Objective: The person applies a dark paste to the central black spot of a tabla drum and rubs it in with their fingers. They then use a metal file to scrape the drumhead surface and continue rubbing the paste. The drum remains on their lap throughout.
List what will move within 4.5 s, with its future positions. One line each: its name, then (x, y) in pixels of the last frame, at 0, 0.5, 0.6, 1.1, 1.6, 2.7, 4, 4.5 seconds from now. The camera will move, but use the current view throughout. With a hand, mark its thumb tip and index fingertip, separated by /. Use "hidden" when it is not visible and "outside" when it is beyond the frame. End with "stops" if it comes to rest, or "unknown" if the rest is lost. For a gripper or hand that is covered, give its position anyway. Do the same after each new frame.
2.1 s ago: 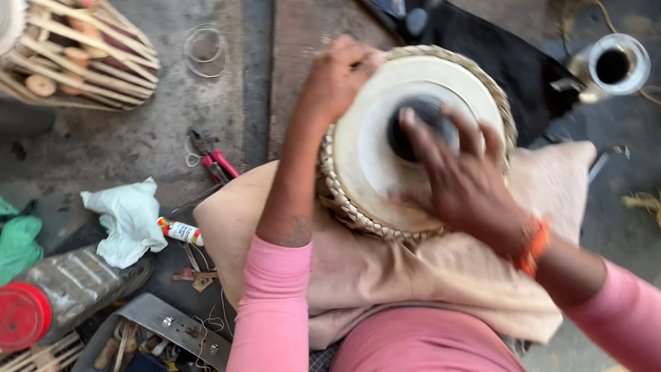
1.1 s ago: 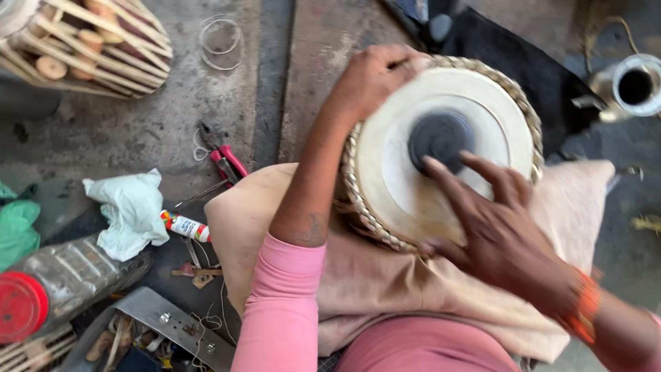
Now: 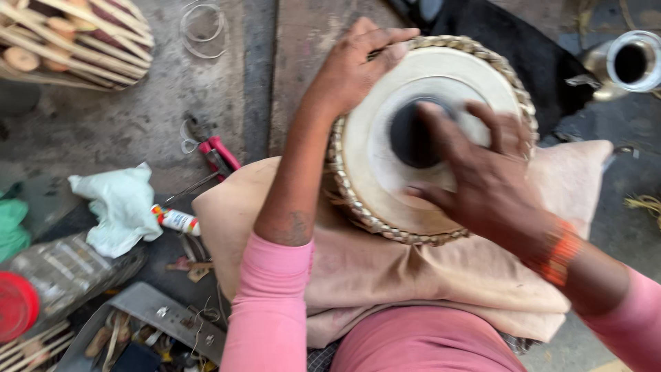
tabla drum with cream head, black spot and braided rim: (433, 139) (441, 129) (440, 129) (441, 130) (439, 132) (429, 129) stops
left hand: (404, 53)/(410, 34) (386, 38)/(360, 31) (413, 49)/(390, 6) (420, 63)/(416, 17) (420, 64)/(419, 18) (404, 79)/(385, 14) (407, 87)/(393, 18) (405, 88)/(390, 23)
right hand: (404, 196)/(424, 108) (454, 196)/(470, 126) (458, 217)/(467, 146) (433, 219)/(448, 126) (426, 243)/(433, 154) (457, 185)/(482, 133) (411, 229)/(429, 137) (390, 229)/(407, 137)

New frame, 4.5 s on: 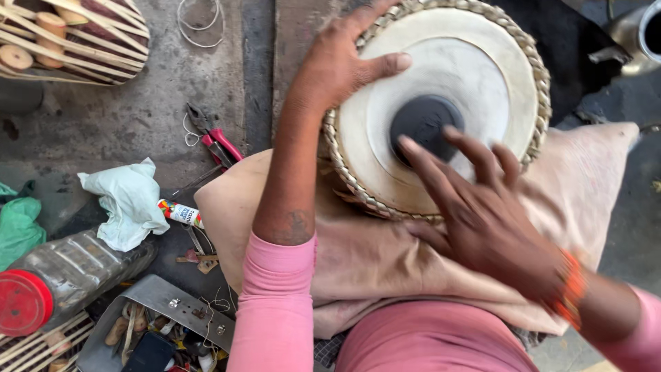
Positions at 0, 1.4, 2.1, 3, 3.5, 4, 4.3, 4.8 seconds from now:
tabla drum with cream head, black spot and braided rim: (436, 111) (418, 115) (421, 114) (425, 112) (422, 113) (427, 114) stops
left hand: (410, 70)/outside (397, 57)/(361, 6) (401, 63)/(399, 2) (403, 60)/outside stops
right hand: (395, 221)/(412, 123) (496, 103)/(514, 39) (422, 204)/(446, 112) (416, 237)/(432, 137) (410, 213)/(428, 124) (425, 212)/(452, 118) (407, 209)/(428, 121) (428, 203)/(454, 115)

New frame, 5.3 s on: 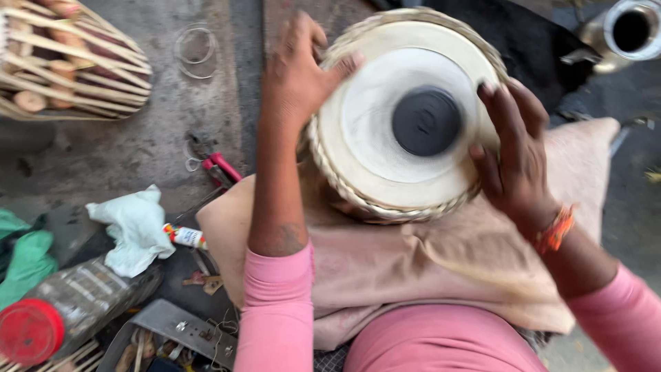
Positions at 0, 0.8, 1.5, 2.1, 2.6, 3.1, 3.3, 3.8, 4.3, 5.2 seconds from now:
tabla drum with cream head, black spot and braided rim: (409, 116) (405, 124) (408, 122) (413, 121) (414, 122) (413, 122) (411, 122) (416, 133) (419, 134) (425, 132)
left hand: (362, 66)/(323, 41) (381, 78)/(365, 19) (381, 75)/(359, 33) (384, 74)/(358, 32) (386, 79)/(358, 34) (385, 77)/(358, 36) (384, 68)/(356, 34) (387, 69)/(382, 22) (390, 72)/(385, 25) (390, 72)/(383, 29)
right hand: (473, 146)/(494, 99) (404, 190)/(420, 98) (407, 189)/(422, 105) (423, 222)/(428, 128) (427, 235)/(431, 150) (419, 184)/(443, 102) (410, 209)/(427, 143) (448, 180)/(463, 113) (409, 191)/(415, 105) (426, 203)/(435, 111)

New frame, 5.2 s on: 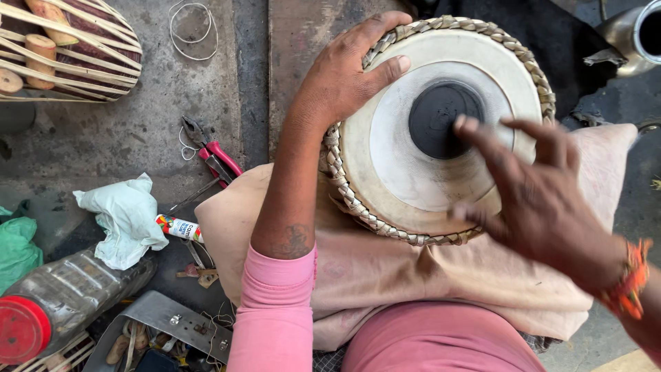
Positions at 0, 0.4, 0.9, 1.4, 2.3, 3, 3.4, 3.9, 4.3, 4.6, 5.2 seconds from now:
tabla drum with cream head, black spot and braided rim: (439, 130) (440, 130) (441, 128) (441, 127) (440, 126) (445, 132) (445, 131) (446, 126) stops
left hand: (406, 65)/(400, 16) (407, 66)/(400, 16) (410, 68)/(401, 17) (411, 66)/(401, 16) (398, 59)/(377, 29) (415, 55)/(411, 19) (414, 54)/(409, 19) (405, 48)/(392, 26) (420, 54)/(415, 14) (422, 53)/(414, 14) (422, 55)/(412, 20)
right hand: (440, 208)/(456, 111) (443, 202)/(463, 106) (411, 206)/(422, 116) (441, 222)/(456, 126) (459, 184)/(485, 124) (415, 220)/(416, 134) (411, 191)/(423, 101) (462, 188)/(483, 131) (439, 234)/(432, 151) (415, 219)/(412, 136) (443, 214)/(461, 119)

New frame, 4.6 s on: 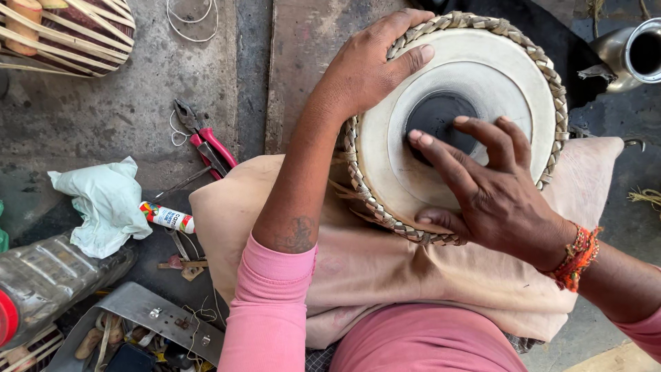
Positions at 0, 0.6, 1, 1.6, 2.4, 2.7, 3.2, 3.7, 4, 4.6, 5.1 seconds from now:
tabla drum with cream head, black spot and braided rim: (454, 128) (453, 129) (454, 129) (452, 129) (443, 117) (445, 116) (446, 118) (447, 113) (431, 116) stops
left hand: (431, 54)/(426, 13) (431, 55)/(422, 20) (430, 54)/(420, 20) (429, 57)/(417, 22) (415, 63)/(408, 0) (418, 63)/outside (420, 67)/(412, 1) (398, 56)/(372, 21) (408, 64)/outside stops
right hand: (415, 220)/(419, 136) (445, 216)/(470, 123) (411, 223)/(423, 136) (429, 195)/(467, 110) (430, 245)/(433, 157) (413, 232)/(420, 147) (412, 204)/(432, 114) (460, 172)/(489, 115) (450, 212)/(463, 145) (414, 219)/(427, 132) (425, 211)/(463, 132)

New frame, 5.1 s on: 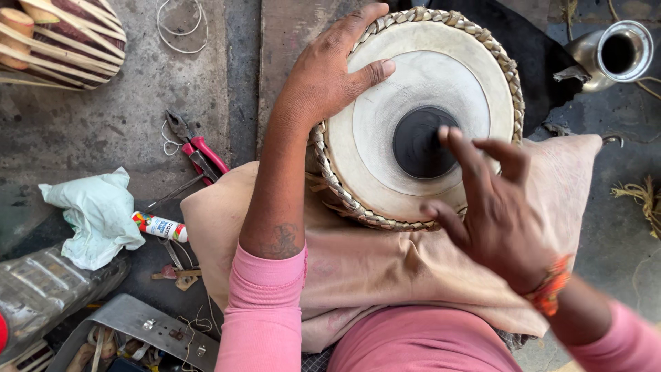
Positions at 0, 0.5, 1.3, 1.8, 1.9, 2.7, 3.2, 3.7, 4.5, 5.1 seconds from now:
tabla drum with cream head, black spot and braided rim: (417, 119) (415, 126) (415, 126) (414, 125) (413, 123) (423, 132) (423, 132) (420, 134) (373, 143) (372, 144)
left hand: (395, 70)/(382, 4) (391, 70)/(377, 12) (389, 74)/(378, 16) (391, 71)/(375, 15) (384, 66)/(364, 19) (401, 65)/(397, 15) (398, 66)/(396, 15) (394, 69)/(392, 18) (342, 78)/(338, 36) (337, 79)/(336, 36)
right hand: (413, 209)/(445, 131) (454, 199)/(460, 134) (407, 202)/(429, 115) (407, 218)/(451, 139) (400, 211)/(435, 145) (420, 216)/(419, 135) (404, 201)/(414, 110) (406, 181)/(429, 89) (462, 86)/(477, 58) (400, 104)/(399, 99)

